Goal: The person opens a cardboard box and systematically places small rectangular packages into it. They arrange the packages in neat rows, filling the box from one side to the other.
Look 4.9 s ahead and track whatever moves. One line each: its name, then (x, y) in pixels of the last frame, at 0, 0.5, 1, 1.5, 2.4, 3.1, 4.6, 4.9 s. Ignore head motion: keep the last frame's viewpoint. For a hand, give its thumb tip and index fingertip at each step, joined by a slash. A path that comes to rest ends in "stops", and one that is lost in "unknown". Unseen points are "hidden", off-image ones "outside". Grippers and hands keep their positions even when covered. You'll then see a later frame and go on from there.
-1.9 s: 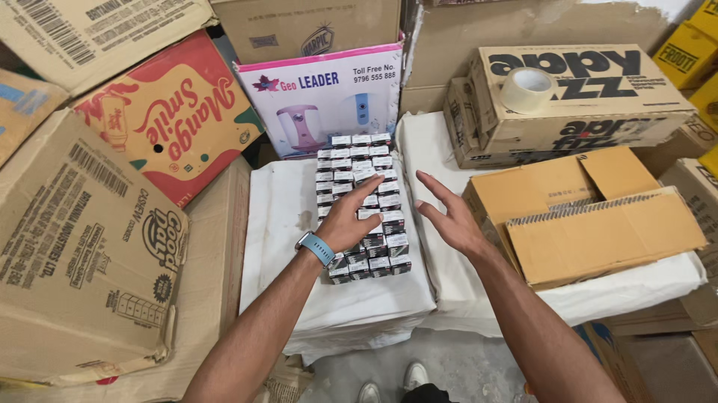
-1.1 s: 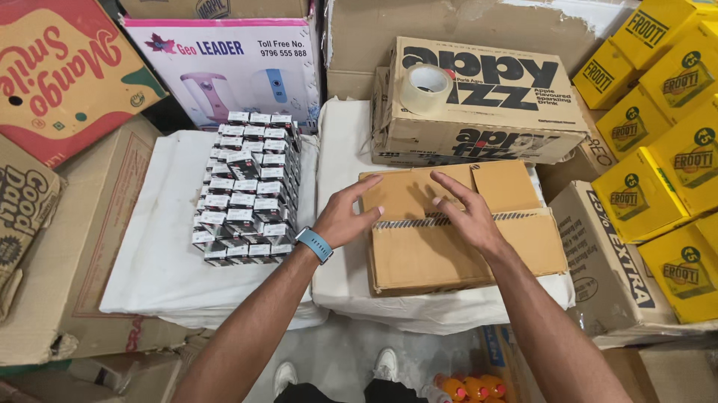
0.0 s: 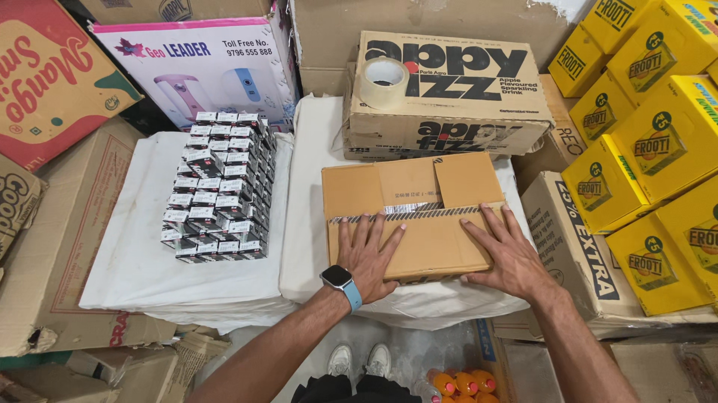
plain brown cardboard box: (413, 219) (376, 207) (371, 200) (371, 199) (370, 217) (373, 213) (389, 224) (381, 224)
left hand: (394, 286)/(401, 228) (346, 269)/(347, 207) (354, 243)/(339, 194) (356, 243)/(335, 193) (344, 304)/(334, 296) (341, 267)/(354, 256) (489, 263)/(505, 226) (481, 265)/(485, 237)
right hand: (465, 281)/(463, 225) (422, 267)/(422, 219) (401, 241)/(409, 205) (388, 238)/(402, 197) (407, 301)/(404, 292) (393, 274)/(386, 257) (519, 223)/(536, 210) (489, 239)/(497, 228)

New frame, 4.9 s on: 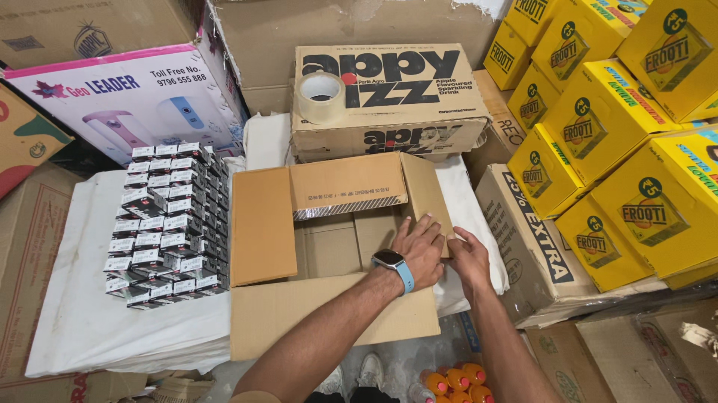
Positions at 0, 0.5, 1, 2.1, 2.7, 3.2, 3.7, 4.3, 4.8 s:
plain brown cardboard box: (340, 238) (342, 238) (345, 237) (316, 245) (316, 244) (330, 240) (324, 240) (323, 233) (322, 231)
left hand: (440, 267)/(441, 237) (437, 256)/(435, 222) (322, 243)/(315, 206) (190, 266)/(184, 245) (211, 259)/(200, 237) (276, 229)/(283, 193) (270, 179)/(266, 177) (255, 151)/(248, 145) (259, 163)/(229, 116)
right hand: (446, 238)/(453, 227) (459, 229)/(468, 207) (320, 223)/(319, 197) (195, 271)/(185, 252) (212, 264)/(202, 247) (344, 215)/(314, 189) (347, 167)/(341, 161) (350, 135)/(340, 119) (357, 138)/(353, 133)

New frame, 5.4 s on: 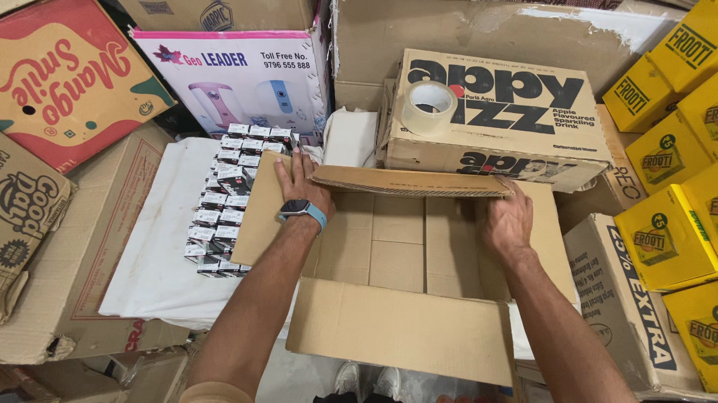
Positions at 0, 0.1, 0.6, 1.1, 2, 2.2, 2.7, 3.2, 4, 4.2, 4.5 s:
plain brown cardboard box: (404, 255) (405, 253) (437, 267) (443, 278) (443, 272) (442, 275) (444, 281) (442, 281) (428, 317) (427, 316) (440, 289)
left hand: (329, 198)/(312, 162) (325, 200)/(314, 162) (350, 209)/(342, 173) (353, 218)/(351, 203) (357, 215)/(366, 182) (360, 219)/(367, 184) (373, 219)/(370, 190) (374, 202)/(369, 173) (358, 230)/(356, 207) (359, 228)/(357, 212) (367, 205)/(358, 198)
right hand: (488, 215)/(487, 209) (491, 214)/(490, 208) (524, 227)/(524, 210) (531, 239)/(536, 213) (532, 237)/(529, 192) (530, 236)/(529, 195) (522, 220)/(538, 205) (540, 188)/(546, 184) (476, 245)/(487, 220) (485, 241)/(486, 223) (490, 215)/(497, 199)

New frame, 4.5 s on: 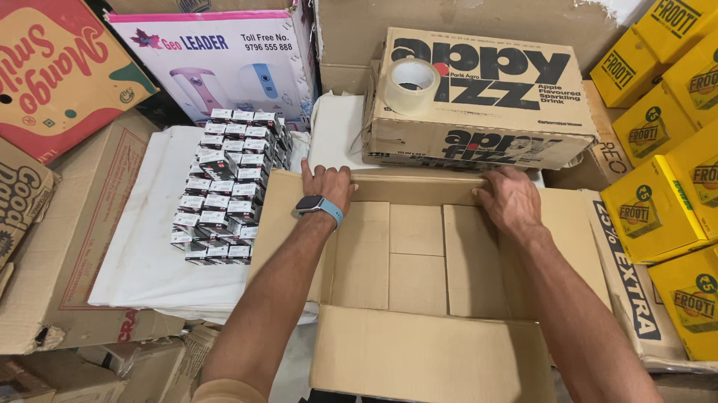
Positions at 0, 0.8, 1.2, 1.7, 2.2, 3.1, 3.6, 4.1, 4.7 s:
plain brown cardboard box: (426, 269) (428, 254) stops
small black and white package: (218, 165) (218, 165) (218, 165) (214, 163) (211, 162) (289, 130) (368, 184) (358, 208) (345, 198)
left hand: (353, 187)/(343, 180) (358, 185)/(361, 158) (348, 199)/(351, 165) (230, 183)/(238, 156) (196, 173)/(197, 146) (276, 138)/(280, 111) (364, 193)/(361, 170) (377, 226)/(342, 204) (361, 201)/(359, 202)
right hand: (476, 193)/(483, 177) (464, 190)/(465, 167) (408, 203)/(409, 165) (302, 194)/(293, 162) (214, 169)/(199, 144) (297, 144)/(285, 115) (376, 193)/(364, 171) (368, 213)/(360, 194) (346, 202)/(355, 198)

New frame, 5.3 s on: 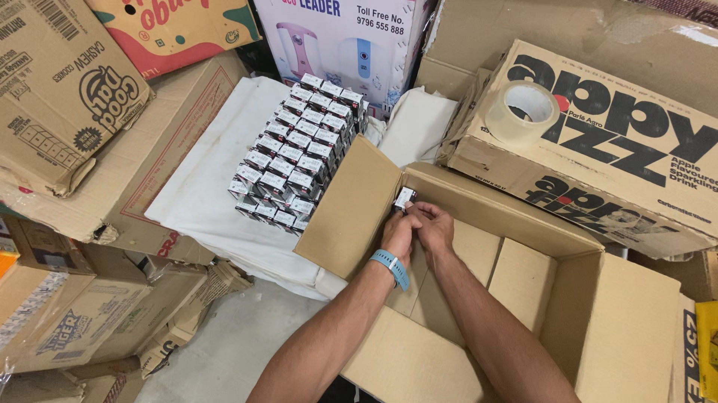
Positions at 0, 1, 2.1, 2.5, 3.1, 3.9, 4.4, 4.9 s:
small black and white package: (300, 184) hidden (295, 180) (290, 172) (315, 113) (422, 214) (397, 230) (393, 221)
left hand: (426, 220)/(420, 214) (353, 173)/(367, 146) (283, 190)/(292, 170) (283, 181)/(285, 162) (307, 118)/(311, 86) (436, 250)/(409, 210) (431, 252)/(395, 231) (422, 238)/(401, 221)
right hand: (402, 203)/(410, 204) (388, 166)/(396, 133) (293, 194)/(289, 170) (290, 186)/(291, 158) (312, 131)/(328, 88) (426, 220)/(430, 188) (407, 235)/(404, 216) (407, 228)/(404, 214)

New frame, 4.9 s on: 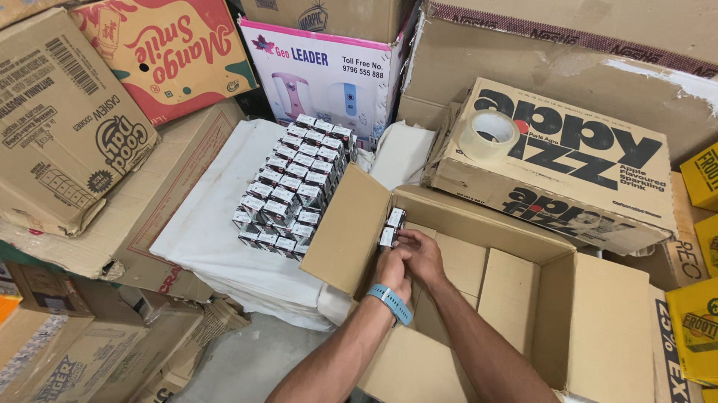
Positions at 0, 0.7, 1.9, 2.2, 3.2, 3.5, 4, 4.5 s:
small black and white package: (309, 195) (309, 195) (304, 195) (304, 197) (318, 163) (365, 172) (401, 239) (390, 264)
left hand: (415, 250)/(395, 238) (406, 234)/(390, 198) (291, 197)/(298, 182) (292, 201)/(297, 185) (302, 161)/(311, 141) (353, 181)/(352, 153) (396, 251)/(402, 228) (386, 273)/(388, 276)
right hand: (401, 244)/(397, 231) (395, 201)/(394, 185) (305, 204)/(307, 185) (301, 206)/(302, 184) (321, 176)/(327, 142) (367, 182)/(376, 148) (406, 244)/(407, 217) (394, 277)/(387, 259)

